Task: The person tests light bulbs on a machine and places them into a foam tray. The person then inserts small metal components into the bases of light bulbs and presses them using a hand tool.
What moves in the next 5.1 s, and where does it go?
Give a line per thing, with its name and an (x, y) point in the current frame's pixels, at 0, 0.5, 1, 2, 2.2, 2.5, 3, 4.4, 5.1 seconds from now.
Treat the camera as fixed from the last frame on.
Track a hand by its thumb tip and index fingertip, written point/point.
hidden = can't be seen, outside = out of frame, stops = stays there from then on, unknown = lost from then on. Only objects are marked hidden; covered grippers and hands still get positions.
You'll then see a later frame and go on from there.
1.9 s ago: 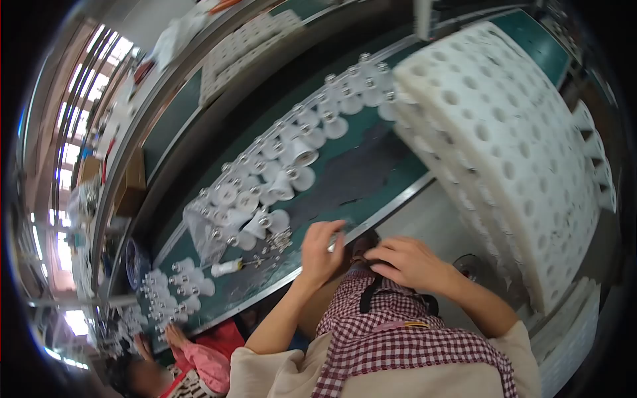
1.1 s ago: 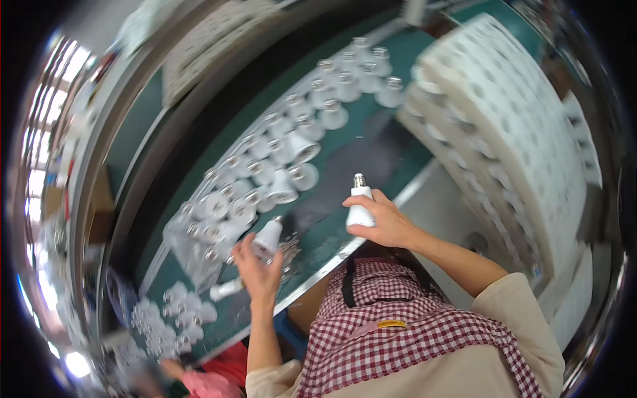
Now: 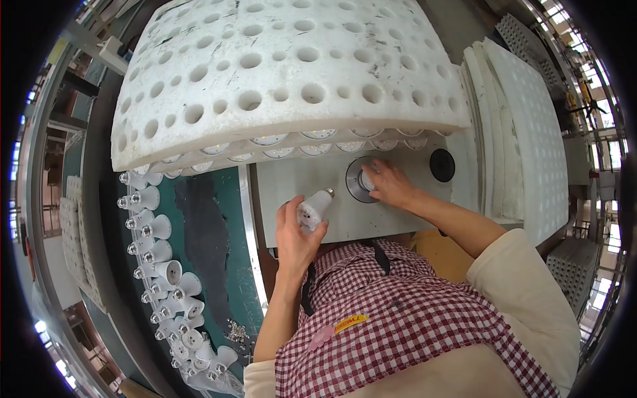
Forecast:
white light bulb: (368, 179) (439, 182) (411, 198) (183, 269) (198, 265) (251, 242) (400, 211) (409, 223) (417, 225)
white light bulb: (314, 209) (366, 176) (361, 169) hidden hidden hidden (215, 233) (215, 233) (269, 172)
white light bulb: (168, 273) (168, 273) (168, 273) (163, 272) (171, 267) (219, 226) (380, 184) (386, 192) (393, 195)
white light bulb: (226, 356) (226, 356) (226, 356) (220, 355) (211, 332) (217, 279) (204, 288) (227, 253) (295, 213)
left hand: (321, 224)/(300, 198) (371, 190)/(382, 168) (378, 187)/(368, 169) (218, 360)/(207, 361) (214, 336)/(201, 334) (223, 288)/(205, 278) (197, 268)/(179, 266) (215, 237)/(212, 243) (297, 191)/(275, 159)
right hand: (374, 194)/(366, 166) (435, 201)/(442, 169) (430, 202)/(422, 168) (165, 262)/(173, 260) (177, 259)/(183, 256) (237, 219)/(242, 218) (390, 198)/(390, 165) (400, 204)/(398, 176) (408, 208)/(407, 178)

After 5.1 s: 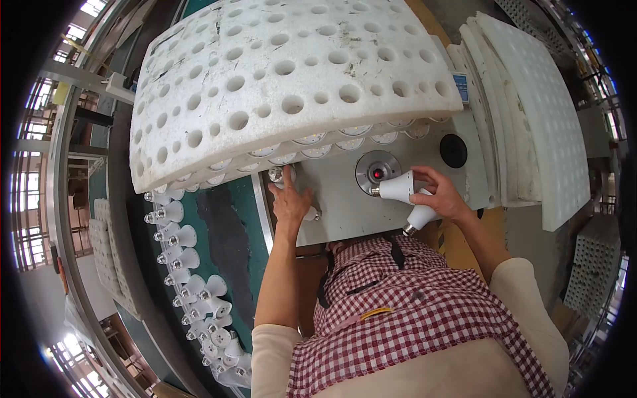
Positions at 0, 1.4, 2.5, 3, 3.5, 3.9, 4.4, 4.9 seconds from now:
white light bulb: (421, 216) (435, 213) (483, 221) outside outside outside stops
white light bulb: (280, 177) (304, 188) (363, 178) (165, 33) (167, 18) stops
white light bulb: (396, 188) (417, 178) (478, 179) outside (194, 2) stops
white light bulb: (309, 213) (308, 217) hidden (147, 95) (149, 51) (151, 48) (147, 40) (147, 40)
left hand: (308, 192)/(283, 164) (314, 204)/(285, 185) (384, 174)/(385, 160) (162, 59)/(140, 17) (172, 26)/(166, 9) (178, 16)/(172, 7) (155, 5)/(145, 15) (129, 220)/(128, 215)
right hand: (411, 200)/(411, 169) (438, 186)/(425, 164) (497, 202)/(494, 158) outside (186, 2)/outside (188, 4)/outside (252, 37)/(233, 14) (281, 224)/(273, 220)

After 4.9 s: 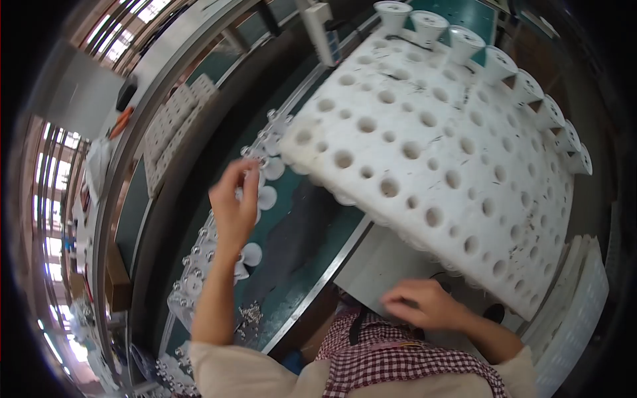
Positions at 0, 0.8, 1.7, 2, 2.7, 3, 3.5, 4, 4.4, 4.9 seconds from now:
white light bulb: hidden (284, 233) (443, 296) (447, 298) (482, 346) (439, 332) (250, 296) (268, 281) (294, 267) (442, 329)
white light bulb: (249, 255) (250, 243) (369, 275) (411, 296) (449, 288) hidden hidden hidden (178, 305) (300, 300)
white light bulb: (237, 268) (237, 268) (237, 268) (237, 268) (235, 268) (235, 268) (234, 269) (262, 246) (290, 235) (445, 297)
white light bulb: hidden (192, 286) (192, 286) (192, 286) (192, 286) (192, 286) (192, 286) (190, 284) (170, 285) (313, 280)
left hand: (255, 172)/(256, 164) (267, 257)/(248, 235) (368, 289)/(366, 262) (412, 309)/(421, 284) (444, 303)/(458, 292) (411, 305)/(411, 285) (206, 307)/(190, 290) (200, 295)/(191, 273) (174, 294)/(160, 279) (309, 292)/(303, 264)
right hand: (390, 311)/(385, 301) (280, 250)/(282, 234) (435, 306)/(450, 283) (440, 309)/(455, 287) (472, 359)/(496, 340) (455, 331)/(450, 309) (235, 283)/(228, 271) (263, 271)/(257, 258) (294, 259)/(299, 232) (439, 316)/(461, 288)

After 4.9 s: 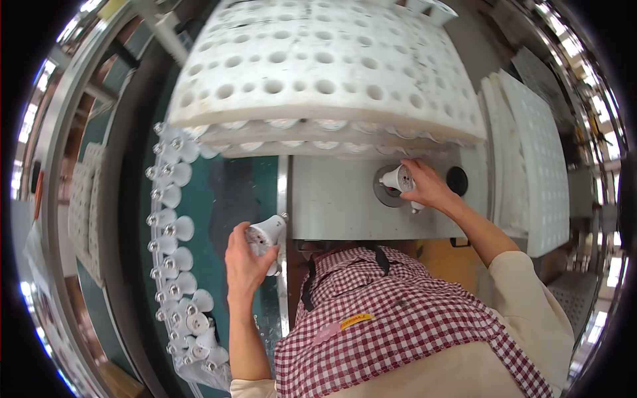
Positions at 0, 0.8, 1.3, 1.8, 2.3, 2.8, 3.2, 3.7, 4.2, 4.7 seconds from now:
white light bulb: (417, 204) (426, 207) (489, 215) (479, 60) (481, 43) (482, 22) (482, 1) hidden hidden hidden
white light bulb: (397, 179) (408, 179) (480, 189) (466, 24) (428, 14) (477, 3) (477, 3) hidden hidden hidden
white light bulb: (266, 233) (389, 189) (389, 181) (484, 120) (401, 4) (393, 5) hidden hidden hidden hidden
white light bulb: (180, 260) (180, 260) (180, 260) (180, 260) (180, 260) (180, 260) (180, 260) (180, 260) (180, 261) (331, 208)
white light bulb: (200, 301) (200, 301) (200, 301) (200, 301) (200, 301) (200, 301) (200, 301) (200, 301) (199, 301) (227, 252)
left hand: (271, 249)/(247, 224) (387, 199)/(386, 176) (402, 187)/(405, 176) (481, 146)/(478, 97) (406, 10)/outside outside outside (226, 303)/(216, 299) (214, 298)/(191, 296) (241, 257)/(212, 243)
right hand: (406, 196)/(404, 161) (410, 196)/(408, 166) (479, 213)/(492, 177) (466, 35)/(466, 10) (430, 10)/outside (472, 3)/outside (482, 64)/(485, 50) (237, 275)/(221, 270) (192, 274)/(181, 272) (338, 226)/(324, 199)

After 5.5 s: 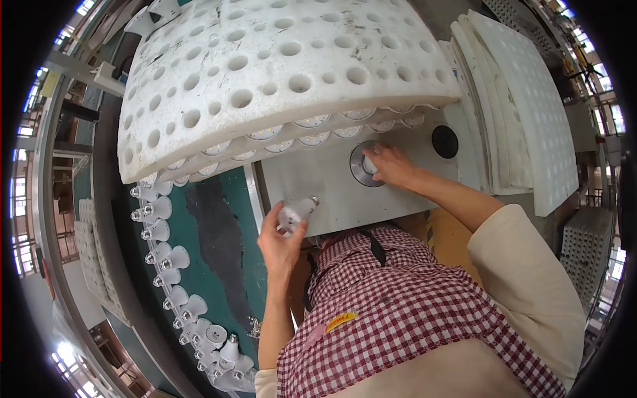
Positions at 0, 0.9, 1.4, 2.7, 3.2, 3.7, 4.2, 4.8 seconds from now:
white light bulb: (371, 163) (454, 141) (307, 245) (295, 259) (399, 186) (422, 180) (502, 163) outside
white light bulb: (297, 214) (376, 155) (283, 270) (222, 323) (292, 240) hidden hidden hidden
white light bulb: (215, 335) (215, 335) (215, 335) (273, 234) (373, 163) (398, 150) (465, 138) outside
white light bulb: (229, 351) (229, 351) (229, 351) (209, 295) (294, 203) (361, 164) (357, 168) (138, 25)
left hand: (302, 223)/(280, 205) (380, 171)/(382, 154) (271, 255)/(263, 249) (219, 311)/(208, 312) (298, 220)/(274, 192) (366, 177)/(366, 157) (380, 168)/(384, 152) (141, 35)/(131, 9)
right hand: (377, 178)/(367, 151) (456, 164)/(461, 132) (314, 212)/(296, 212) (290, 246)/(273, 211) (383, 176)/(374, 148) (404, 167)/(404, 134) (478, 168)/(486, 122) outside

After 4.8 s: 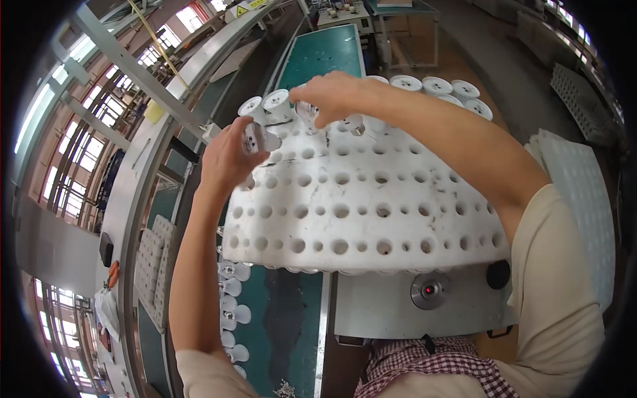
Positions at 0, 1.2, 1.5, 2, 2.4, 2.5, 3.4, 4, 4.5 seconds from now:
white light bulb: (258, 139) (270, 126) (270, 126) hidden hidden hidden hidden hidden hidden
white light bulb: (238, 272) (238, 272) (238, 272) (264, 300) (430, 299) (436, 297) (433, 288) (465, 313) (345, 346)
white light bulb: (240, 313) (240, 313) (240, 313) (247, 325) (316, 317) (335, 316) (413, 302) (433, 285) (313, 346)
left hand: (263, 156)/(252, 122) (225, 246)/(213, 234) (255, 333)/(243, 325) (261, 327)/(249, 320) (318, 329)/(307, 313) (335, 327)/(327, 308) (414, 313)/(410, 288) (438, 293)/(441, 282) (295, 341)/(292, 336)
right hand: (323, 124)/(298, 102) (348, 338)/(339, 330) (256, 307)/(242, 295) (268, 319)/(264, 308) (435, 314)/(437, 286) (441, 309)/(442, 283) (434, 302)/(436, 275) (471, 329)/(485, 298) (337, 336)/(328, 332)

